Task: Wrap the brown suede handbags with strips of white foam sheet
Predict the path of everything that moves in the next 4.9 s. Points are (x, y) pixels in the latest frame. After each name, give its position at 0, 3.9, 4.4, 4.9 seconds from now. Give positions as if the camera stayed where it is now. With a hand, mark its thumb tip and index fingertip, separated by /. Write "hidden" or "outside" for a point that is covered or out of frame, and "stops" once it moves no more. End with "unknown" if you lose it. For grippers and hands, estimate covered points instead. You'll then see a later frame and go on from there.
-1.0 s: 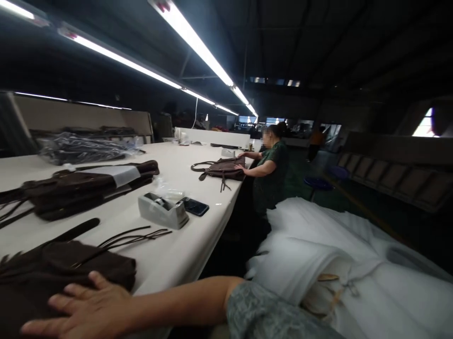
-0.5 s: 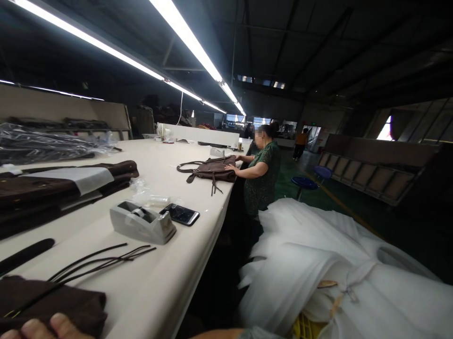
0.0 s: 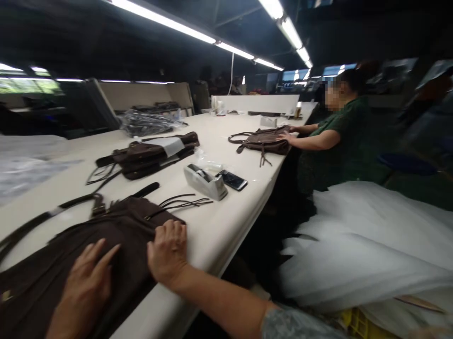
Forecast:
brown suede handbag: (81, 273) hidden (66, 289) (73, 287)

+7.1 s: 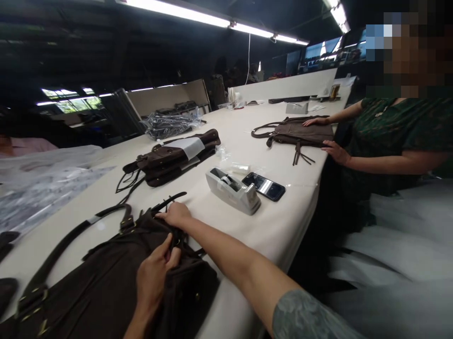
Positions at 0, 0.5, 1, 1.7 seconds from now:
brown suede handbag: (117, 287) (117, 288) (111, 299) (128, 294)
left hand: (173, 248)/(169, 237) (180, 245)/(172, 234) (176, 240)/(173, 232) (176, 245)/(170, 238)
right hand: (156, 215)/(169, 216) (153, 223)/(167, 217) (180, 222)/(179, 225) (198, 273)/(187, 250)

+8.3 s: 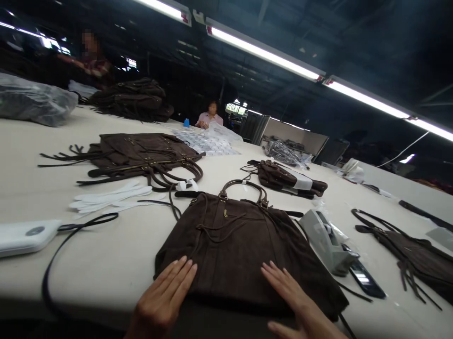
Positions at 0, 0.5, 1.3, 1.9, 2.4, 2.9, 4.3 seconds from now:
brown suede handbag: (241, 252) (241, 255) (248, 250) (250, 253) (253, 255) (249, 254) (243, 255)
left hand: (169, 289)/(198, 268) (171, 297)/(195, 272) (187, 241)/(200, 226) (175, 236)/(189, 233) (189, 261)/(195, 239) (182, 271)/(180, 276) (197, 205)/(200, 209)
right hand: (272, 313)/(261, 270) (189, 221)/(200, 220) (198, 204)/(203, 205) (196, 214)/(197, 213) (191, 211)/(197, 213) (193, 208)/(197, 213) (203, 209)/(197, 212)

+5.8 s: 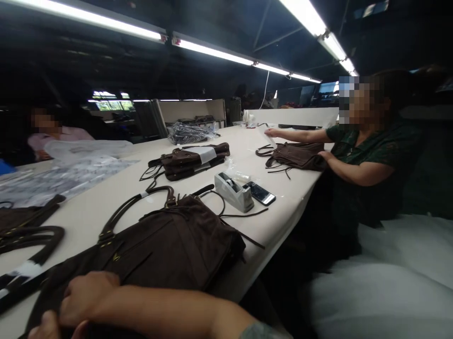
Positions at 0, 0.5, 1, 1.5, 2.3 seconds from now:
brown suede handbag: hidden (169, 236) (169, 236) (135, 276) (126, 260)

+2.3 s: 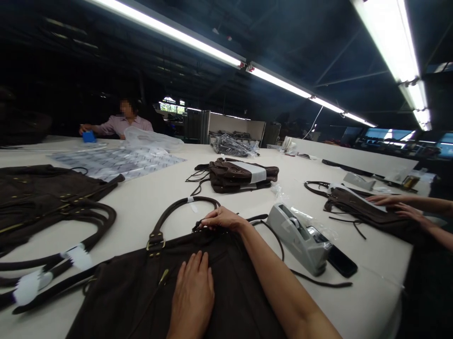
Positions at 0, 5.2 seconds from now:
brown suede handbag: (180, 292) outside
left hand: (203, 270)/(204, 254) (227, 336)/(222, 298)

